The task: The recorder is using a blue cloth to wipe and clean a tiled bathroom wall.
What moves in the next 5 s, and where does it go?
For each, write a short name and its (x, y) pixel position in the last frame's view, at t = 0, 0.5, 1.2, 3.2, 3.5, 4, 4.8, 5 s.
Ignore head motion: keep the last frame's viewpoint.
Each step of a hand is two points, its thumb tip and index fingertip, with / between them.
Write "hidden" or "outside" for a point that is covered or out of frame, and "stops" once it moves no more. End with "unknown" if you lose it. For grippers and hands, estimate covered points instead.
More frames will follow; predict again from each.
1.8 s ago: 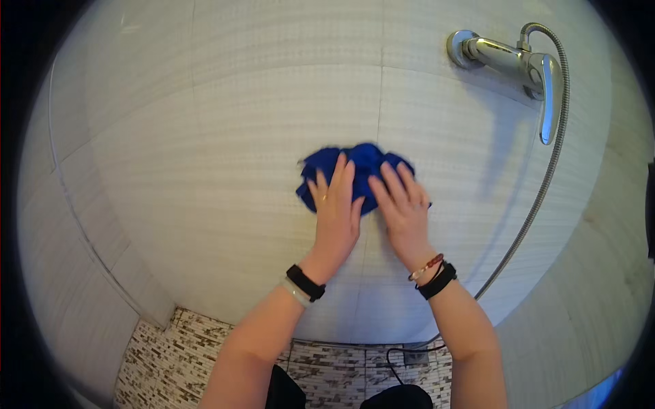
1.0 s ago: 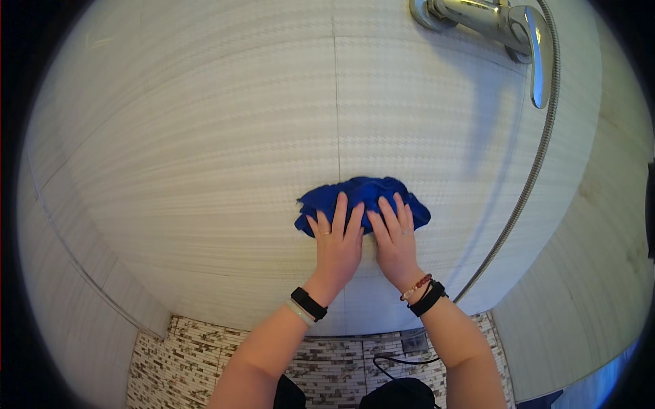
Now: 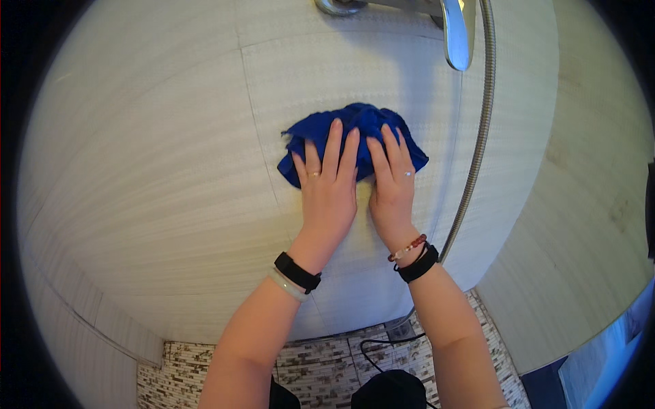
blue cloth: (353, 141) (368, 232) (419, 125) (408, 235) (404, 259) (387, 220) (369, 283) (363, 271)
left hand: (350, 170)/(355, 130) (358, 257)/(369, 233) (415, 145)/(433, 117) (403, 254)/(417, 235) (401, 277)/(414, 260) (377, 241)/(392, 218) (357, 303)/(367, 287) (352, 288)/(362, 270)
right hand: (381, 169)/(370, 138) (380, 252)/(380, 234) (440, 148)/(445, 116) (413, 248)/(426, 231) (408, 274)/(421, 258) (405, 235)/(406, 217) (386, 290)/(380, 282) (383, 278)/(377, 267)

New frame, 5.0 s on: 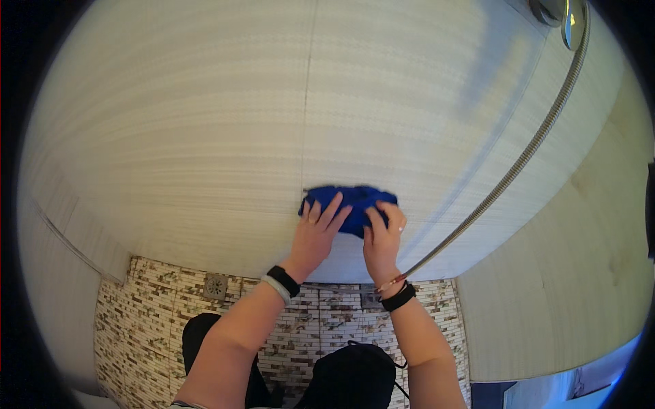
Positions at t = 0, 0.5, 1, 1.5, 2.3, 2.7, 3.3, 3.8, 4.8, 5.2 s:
blue cloth: (349, 208) (333, 132) (310, 222) (285, 162) (269, 203) (255, 208) (212, 137) (218, 215) (188, 167) (200, 217)
left hand: (329, 224)/(348, 206) (314, 157)/(333, 132) (301, 243)/(303, 229) (292, 189)/(275, 158) (277, 217)/(266, 202) (259, 226)/(245, 205) (223, 151)/(215, 123) (226, 226)/(210, 209) (196, 158)/(172, 142) (196, 207)/(173, 200)
right hand: (370, 225)/(368, 208) (362, 157)/(347, 133) (327, 242)/(316, 231) (311, 189)/(296, 161) (286, 226)/(273, 212) (276, 233)/(259, 216) (235, 167)/(225, 143) (238, 236)/(224, 220) (284, 202)/(278, 189) (279, 203)/(274, 193)

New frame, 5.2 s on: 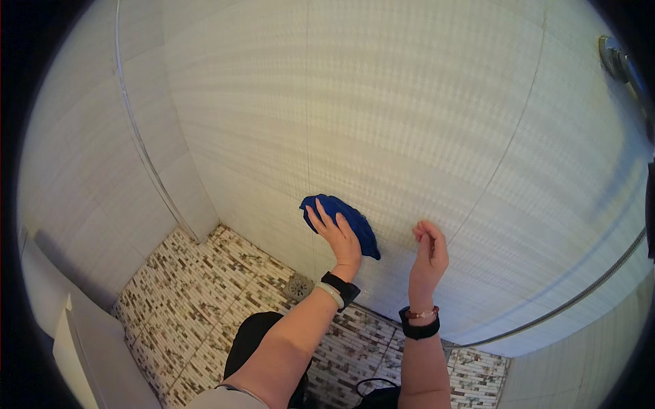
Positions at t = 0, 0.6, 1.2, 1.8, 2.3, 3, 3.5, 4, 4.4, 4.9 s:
blue cloth: (341, 222) (333, 153) (328, 248) (336, 247) (353, 247) (385, 245) (376, 274) (415, 262) (409, 283) (420, 296)
left hand: (341, 212)/(318, 197) (339, 143)/(320, 119) (329, 244)/(311, 230) (333, 246)/(321, 237) (352, 255)/(343, 240) (378, 253)/(369, 236) (370, 281)/(363, 267) (405, 272)/(402, 254) (400, 291)/(399, 277) (410, 303)/(409, 289)
right hand: (427, 235)/(424, 224) (417, 239)/(412, 231) (369, 265)/(364, 258) (353, 271)/(354, 249) (365, 267)/(361, 250) (398, 258)/(399, 244) (383, 285)/(386, 277) (427, 273)/(429, 262) (416, 293)/(422, 286) (426, 304)/(432, 299)

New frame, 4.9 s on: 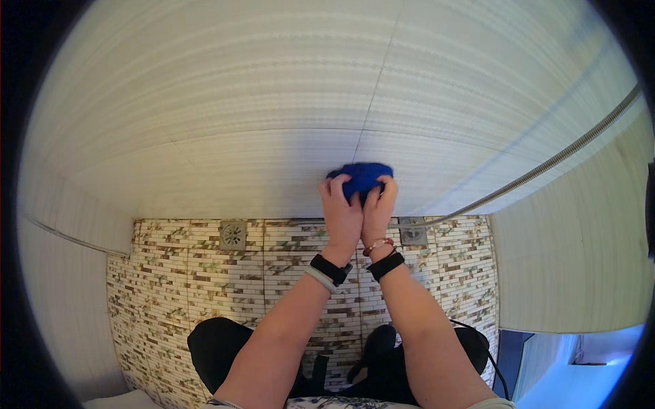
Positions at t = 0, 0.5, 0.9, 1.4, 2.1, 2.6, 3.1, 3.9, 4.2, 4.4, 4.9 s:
blue cloth: (360, 180) (392, 164) (384, 193) (446, 151) (435, 189) (466, 175) (407, 216) (414, 183) (405, 195) (398, 207) (367, 205)
left hand: (353, 194)/(344, 177) (380, 183)/(384, 164) (379, 206)/(382, 194) (404, 181)/(411, 163) (413, 207)/(418, 195) (392, 206)/(395, 201) (363, 217)/(362, 213) (361, 187)/(370, 192) (353, 202)/(360, 207) (353, 212)/(359, 219) (345, 215)/(344, 221)
right hand: (373, 186)/(377, 177) (394, 169)/(414, 163) (390, 198)/(401, 193) (437, 153)/(462, 149) (446, 186)/(444, 183) (470, 169)/(486, 168) (424, 211)/(422, 214) (410, 175)/(419, 176) (402, 189)/(409, 190) (406, 199)/(409, 202) (382, 198)/(373, 201)

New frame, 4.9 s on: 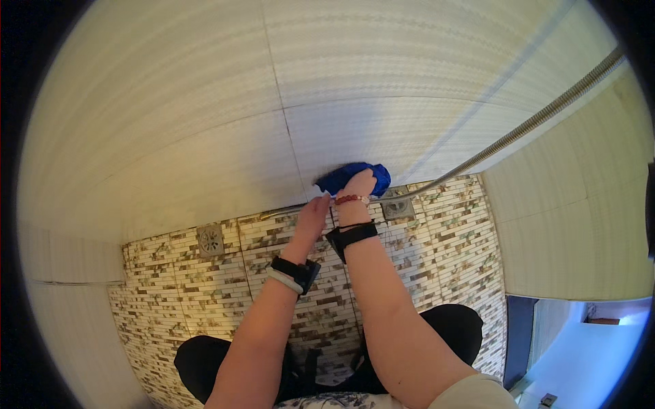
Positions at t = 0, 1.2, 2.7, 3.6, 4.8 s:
blue cloth: (353, 179) (307, 183) (233, 157) (249, 189) (209, 183)
left hand: (326, 196)/(328, 201) (295, 177)/(300, 180) (244, 163)/(215, 159) (247, 188)/(237, 195) (204, 179)/(197, 190)
right hand: (368, 170)/(360, 174) (306, 179)/(316, 185) (262, 156)/(273, 163) (264, 196)/(261, 190) (244, 193)/(229, 180)

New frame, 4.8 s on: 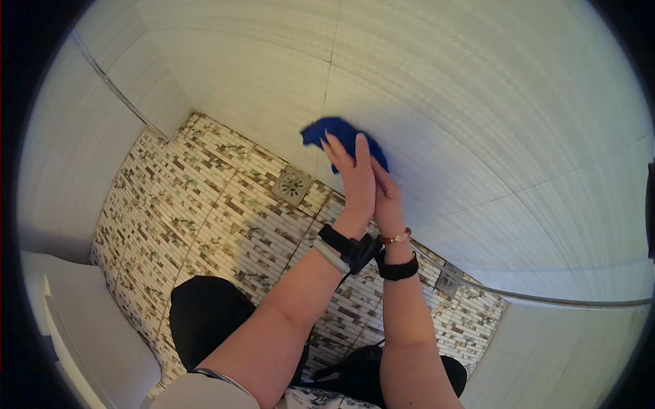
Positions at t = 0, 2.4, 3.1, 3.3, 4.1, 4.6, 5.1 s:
blue cloth: (345, 143) (469, 278) (401, 226) (404, 222) (445, 228) (533, 206) hidden
left hand: (354, 140)/(323, 136) (434, 257)/(430, 252) (392, 220)/(391, 220) (397, 221)/(395, 217) (453, 229)/(437, 218) (560, 209)/(514, 193) unknown
right hand: (366, 178)/(363, 157) (464, 263)/(463, 263) (399, 225)/(413, 229) (396, 224)/(408, 224) (469, 235)/(459, 221) (555, 217)/(544, 197) unknown

